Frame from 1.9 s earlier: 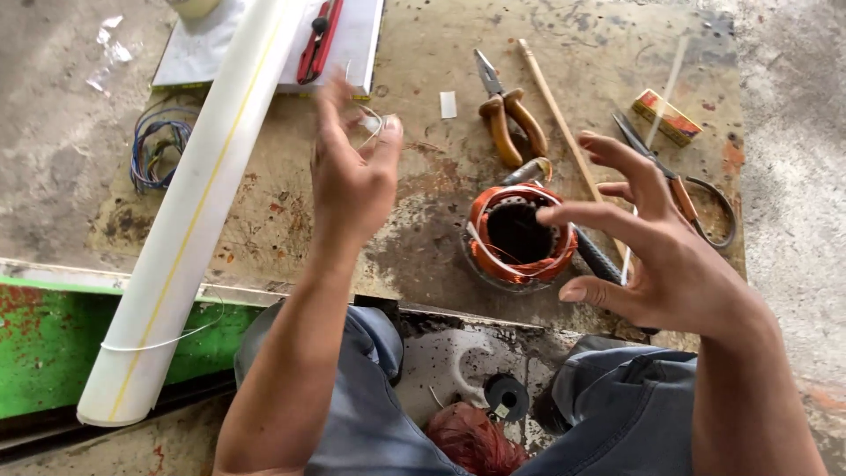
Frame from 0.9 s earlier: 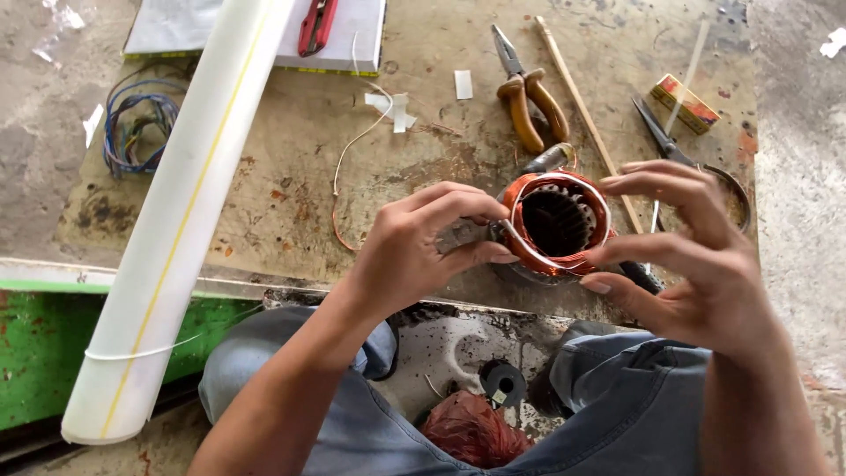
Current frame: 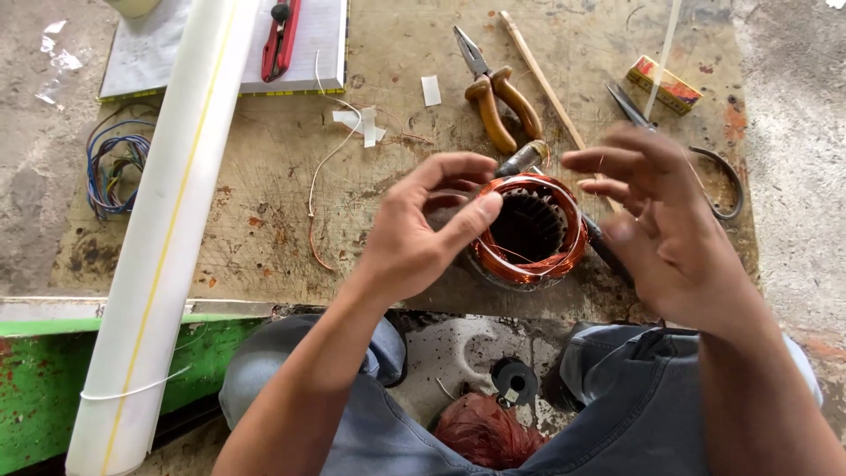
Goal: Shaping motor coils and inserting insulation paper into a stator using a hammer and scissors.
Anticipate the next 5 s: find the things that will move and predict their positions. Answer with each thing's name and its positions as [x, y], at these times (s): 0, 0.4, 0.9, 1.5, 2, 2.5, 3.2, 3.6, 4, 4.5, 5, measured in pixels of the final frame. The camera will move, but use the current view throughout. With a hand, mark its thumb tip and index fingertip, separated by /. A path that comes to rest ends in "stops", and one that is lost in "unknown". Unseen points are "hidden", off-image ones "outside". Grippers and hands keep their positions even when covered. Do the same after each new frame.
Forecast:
left hand: [491, 204]/[490, 169] [497, 204]/[514, 163] [534, 255]/[534, 166] [529, 265]/[477, 157] [474, 206]/[500, 155] [530, 257]/[494, 156] [528, 262]/[489, 149] [523, 263]/[483, 148] [532, 267]/[484, 140] [494, 230]/[484, 142] [513, 235]/[501, 147]
right hand: [598, 224]/[611, 140] [570, 218]/[554, 183] [569, 229]/[552, 189] [558, 227]/[542, 173] [551, 280]/[554, 257] [529, 190]/[518, 172] [533, 179]/[508, 165] [574, 176]/[508, 166] [543, 187]/[507, 168] [541, 286]/[523, 272] [623, 230]/[618, 167]

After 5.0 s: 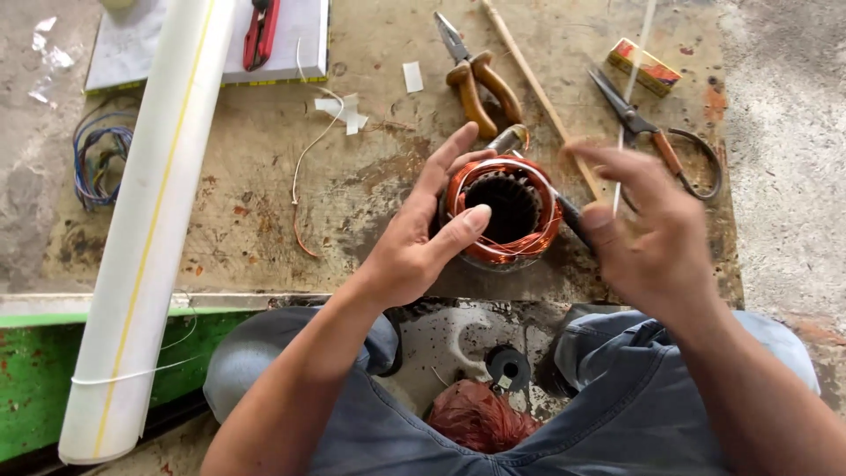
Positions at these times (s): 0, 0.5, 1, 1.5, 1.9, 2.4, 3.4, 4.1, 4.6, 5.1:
left hand: [482, 214]/[471, 130] [519, 271]/[515, 244] [475, 199]/[486, 148] [482, 208]/[490, 159] [495, 224]/[490, 161] [501, 238]/[493, 168] [237, 126]/[261, 124] [562, 271]/[527, 211] [547, 260]/[533, 244] [409, 178]/[424, 170]
right hand: [588, 206]/[585, 146] [538, 254]/[530, 233] [529, 251]/[516, 162] [532, 251]/[525, 156] [543, 266]/[529, 158] [530, 269]/[533, 163] [586, 261]/[587, 181] [663, 126]/[656, 122] [548, 243]/[534, 221] [565, 178]/[543, 151]

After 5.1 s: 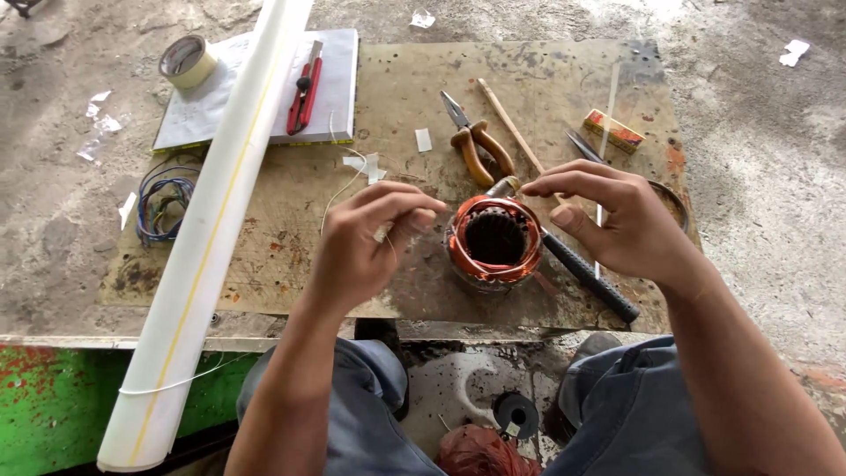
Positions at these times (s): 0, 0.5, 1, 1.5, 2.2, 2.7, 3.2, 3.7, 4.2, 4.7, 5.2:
left hand: [423, 212]/[435, 205] [335, 161]/[336, 127] [485, 304]/[475, 169] [505, 313]/[471, 162] [525, 318]/[445, 191] [526, 302]/[434, 192] [531, 288]/[517, 271] [521, 290]/[511, 277] [515, 292]/[494, 270] [453, 228]/[454, 202] [440, 193]/[442, 167]
right hand: [548, 213]/[529, 192] [520, 285]/[506, 281] [543, 214]/[520, 165] [564, 174]/[568, 144] [704, 126]/[721, 115] [553, 277]/[543, 272] [554, 253]/[558, 244] [513, 223]/[515, 222] [474, 208]/[491, 188] unknown

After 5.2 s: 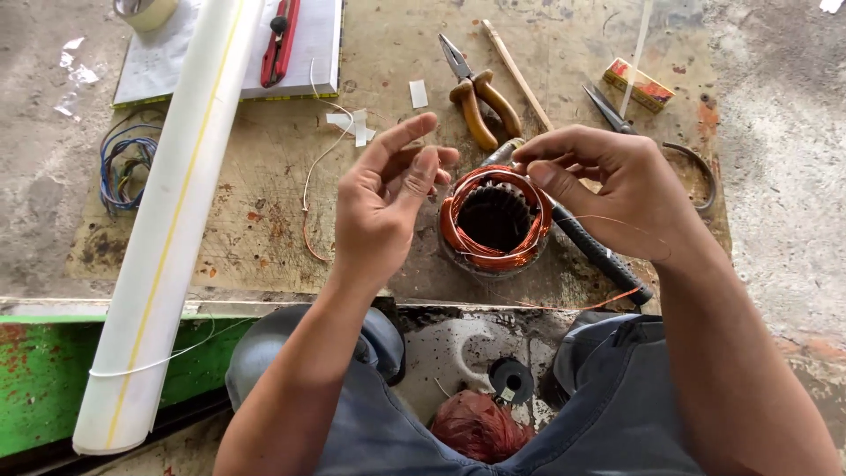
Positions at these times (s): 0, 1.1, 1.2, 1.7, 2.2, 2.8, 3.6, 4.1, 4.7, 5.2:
motor stator with copper coils: [494, 222] [494, 222] [494, 222] [494, 222] [494, 222] [494, 222] [478, 216] [482, 214] [476, 220] [482, 216]
left hand: [430, 161]/[434, 129] [455, 192]/[441, 146] [454, 208]/[446, 181] [477, 283]/[465, 270] [418, 232]/[397, 218] [471, 260]/[462, 230] [518, 283]/[436, 167] [457, 288]/[461, 269] [508, 471]/[491, 434] [533, 272]/[409, 177]
right hand: [531, 173]/[517, 157] [604, 78]/[617, 71] [680, 42]/[690, 41] [587, 203]/[578, 175] [564, 193]/[573, 195] [476, 267]/[471, 239] [530, 241]/[526, 225] [535, 263]/[533, 246] [510, 312]/[487, 304] [569, 286]/[570, 274]

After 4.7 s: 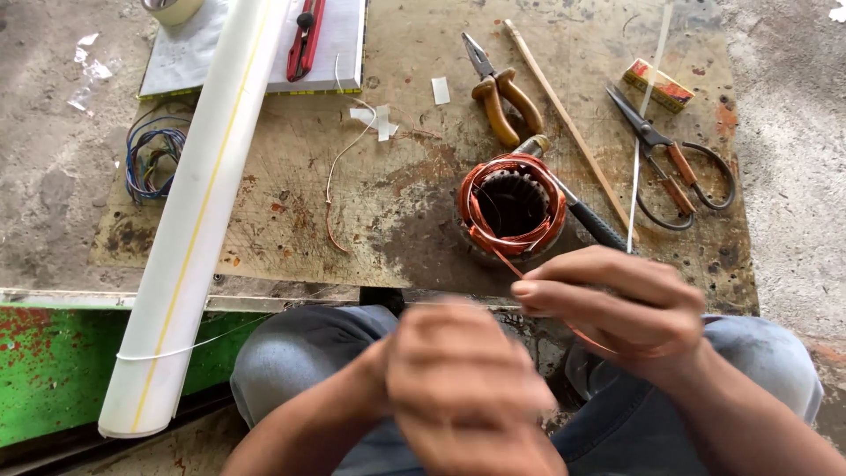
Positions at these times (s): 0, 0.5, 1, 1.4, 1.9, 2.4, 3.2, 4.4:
motor stator with copper coils: [512, 209] [514, 207] [518, 207] [521, 207] [523, 205] [525, 207] [528, 204] [534, 213]
left hand: [545, 453]/[532, 415] [560, 263]/[444, 167] [521, 275]/[467, 123] [531, 270]/[457, 124] [527, 268]/[464, 113] [523, 266]/[485, 101] [543, 265]/[439, 136] [570, 277]/[482, 172]
right hand: [545, 300]/[522, 292] [605, 274]/[605, 263] [609, 274]/[609, 266] [646, 246]/[647, 228] [622, 193]/[610, 193] [613, 240]/[622, 218] [649, 217]/[671, 197] [697, 184]/[718, 168]

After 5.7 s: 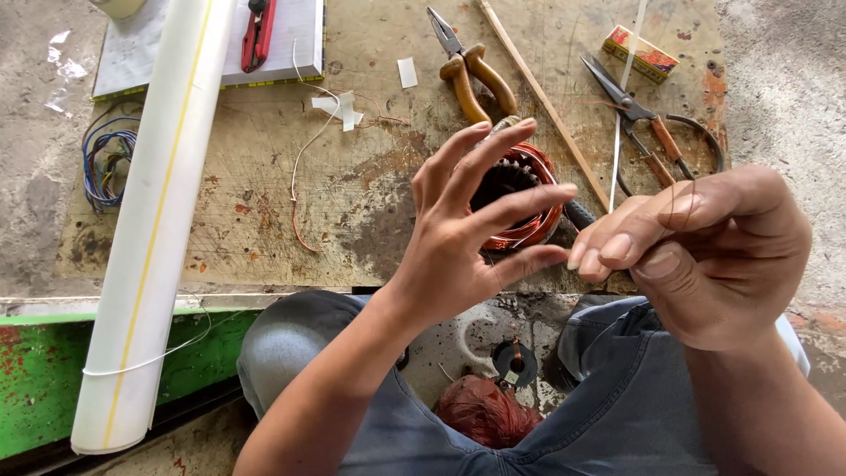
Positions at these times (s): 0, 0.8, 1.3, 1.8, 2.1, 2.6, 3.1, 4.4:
left hand: [561, 257]/[562, 195] [475, 234]/[477, 200] [465, 221]/[478, 183] [486, 240]/[493, 175] [513, 311]/[544, 227] [493, 261]/[500, 211] [502, 261]/[500, 235] [511, 245]/[510, 238]
right hand: [651, 262]/[685, 217] [682, 264]/[706, 271] [491, 233]/[498, 179] [471, 250]/[487, 209] [486, 270]/[484, 250] [502, 373]/[466, 337] [591, 318]/[571, 311] [565, 193]/[566, 175]

